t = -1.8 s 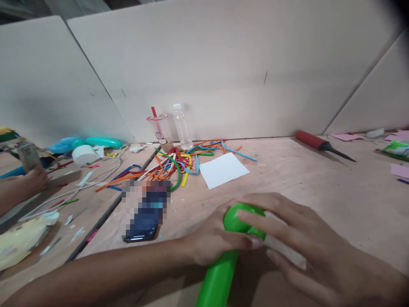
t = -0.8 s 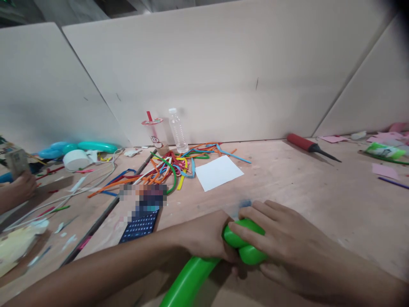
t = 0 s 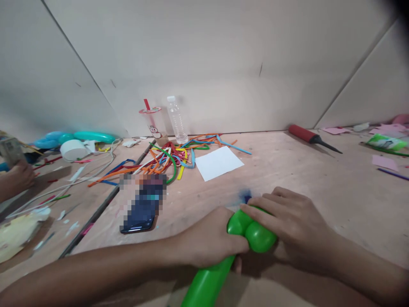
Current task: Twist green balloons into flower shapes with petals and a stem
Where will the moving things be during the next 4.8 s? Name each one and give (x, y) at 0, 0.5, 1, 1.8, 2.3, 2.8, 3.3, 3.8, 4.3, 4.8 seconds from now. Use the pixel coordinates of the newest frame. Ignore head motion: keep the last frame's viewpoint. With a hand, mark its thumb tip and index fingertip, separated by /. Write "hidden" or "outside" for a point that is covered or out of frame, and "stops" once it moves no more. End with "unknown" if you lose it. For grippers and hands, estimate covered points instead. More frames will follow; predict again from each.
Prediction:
long green inflated balloon: (206, 286) (191, 295) (196, 279) (193, 276) (201, 283) (217, 277) (212, 279) (196, 281) (205, 284) (202, 288)
left hand: (244, 251)/(246, 257) (235, 234)/(230, 239) (239, 230)/(241, 236) (256, 231)/(252, 217) (264, 245)/(255, 254) (259, 229)/(257, 208) (256, 235)/(252, 229) (253, 227)/(253, 223) (256, 231)/(262, 228) (259, 238)/(262, 233)
right hand: (260, 225)/(243, 214) (262, 235)/(262, 243) (252, 228)/(238, 189) (257, 211)/(249, 198) (262, 237)/(245, 217) (265, 206)/(261, 199) (258, 204)/(244, 197) (253, 210)/(240, 199) (255, 213)/(240, 206) (252, 217)/(236, 204)

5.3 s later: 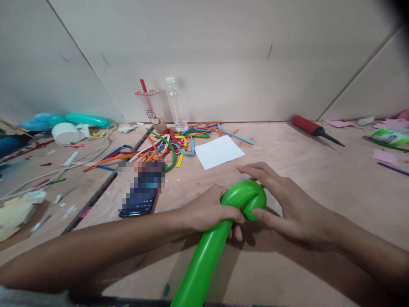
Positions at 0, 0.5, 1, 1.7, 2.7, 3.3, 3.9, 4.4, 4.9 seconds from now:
long green inflated balloon: (199, 271) (197, 277) (192, 296) (186, 275) (189, 267) (196, 266) (199, 264) (199, 266) (197, 277)
left hand: (246, 221)/(250, 224) (242, 225)/(246, 233) (246, 222)/(239, 228) (246, 205)/(240, 213) (249, 206)/(242, 214) (249, 193)/(245, 206) (247, 189)/(246, 186) (250, 200)/(251, 196) (244, 213)/(239, 209)
right hand: (255, 212)/(236, 177) (255, 215)/(248, 208) (258, 220)/(246, 214) (257, 196)/(266, 209) (246, 193)/(245, 190) (240, 201)/(240, 203) (256, 193)/(248, 197) (254, 197)/(257, 199) (254, 206)/(249, 199)

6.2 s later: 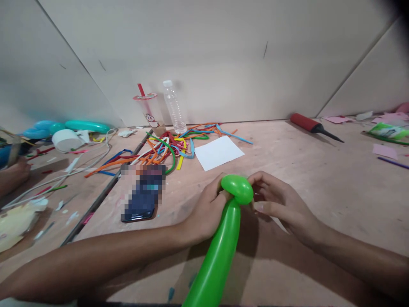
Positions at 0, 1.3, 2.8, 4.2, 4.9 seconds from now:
long green inflated balloon: (211, 276) (224, 274) (219, 281) (216, 283) (219, 281)
left hand: (237, 189)/(238, 194) (242, 212)/(252, 198) (250, 208)/(252, 186) (253, 212)/(247, 189) (249, 207)/(245, 189)
right hand: (252, 202)/(248, 193) (252, 210)/(249, 206) (254, 203)/(237, 186) (257, 192)/(250, 195) (254, 198)/(248, 205)

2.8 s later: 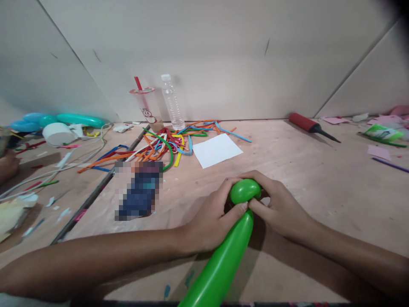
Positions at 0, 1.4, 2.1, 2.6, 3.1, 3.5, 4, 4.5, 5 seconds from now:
long green inflated balloon: (215, 278) (213, 281) (216, 278) (218, 274) (220, 275) (222, 276) (215, 257) (179, 175) (118, 185)
left hand: (249, 206)/(251, 184) (251, 210)/(246, 186) (247, 205)/(244, 187) (248, 208)/(245, 188) (244, 203)/(244, 188) (248, 209)/(244, 187) (256, 226)/(248, 203) (221, 200)/(253, 177) (215, 188)/(223, 181)
right hand: (252, 201)/(236, 184) (255, 190)/(248, 193) (252, 196)/(246, 203) (253, 199)/(249, 199) (249, 202)/(244, 204) (252, 193)/(247, 201) (268, 180)/(252, 163) (296, 174)/(270, 142) (253, 197)/(239, 176)

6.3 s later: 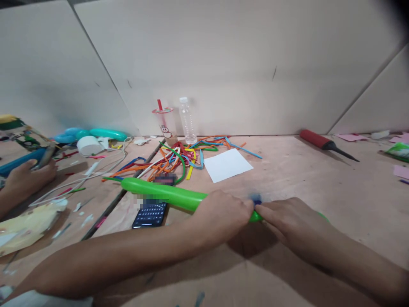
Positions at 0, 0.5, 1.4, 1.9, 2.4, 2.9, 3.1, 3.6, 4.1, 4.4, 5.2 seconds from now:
long green inflated balloon: (192, 201) (193, 177) (191, 176) (194, 174) (193, 176) (200, 177) (200, 175) (194, 164) (199, 172) (196, 170) (199, 181)
left hand: (243, 210)/(240, 212) (238, 191)/(240, 182) (237, 193)/(237, 185) (237, 187)/(235, 182) (233, 185)/(234, 181) (230, 188)/(232, 183) (232, 187)/(231, 190) (223, 174)/(223, 169) (234, 186)/(224, 173) (231, 186)/(230, 178) (233, 198)/(231, 200)
right hand: (263, 218)/(260, 223) (262, 201)/(266, 193) (255, 199)/(260, 195) (245, 189)/(247, 191) (249, 194)/(250, 189) (249, 194)/(255, 193) (255, 190)/(252, 198) (254, 184)/(261, 178) (253, 184)/(250, 177) (259, 187)/(254, 193) (259, 197)/(267, 207)

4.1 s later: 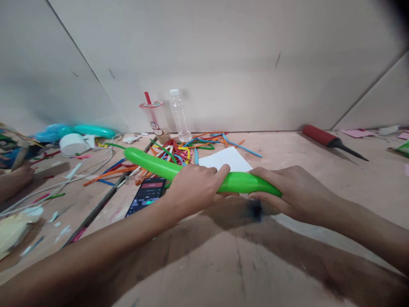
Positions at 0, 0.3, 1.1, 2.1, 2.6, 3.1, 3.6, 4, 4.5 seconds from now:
long green inflated balloon: (190, 177) (187, 174) (191, 186) (195, 192) (191, 184) (192, 184) (194, 185) (193, 183) (200, 185)
left hand: (231, 191)/(219, 176) (227, 192)/(227, 183) (230, 206)/(227, 208) (232, 218)/(228, 219) (229, 207)/(224, 208) (232, 208)/(219, 209) (224, 211)/(219, 216) (223, 211)/(217, 214) (227, 221)/(218, 223)
right hand: (253, 191)/(249, 181) (260, 195)/(254, 202) (260, 206)/(268, 218) (260, 213)/(259, 223) (251, 205)/(258, 218) (251, 204)/(257, 214) (251, 207)/(257, 218) (255, 204)/(256, 214) (255, 215)/(259, 228)

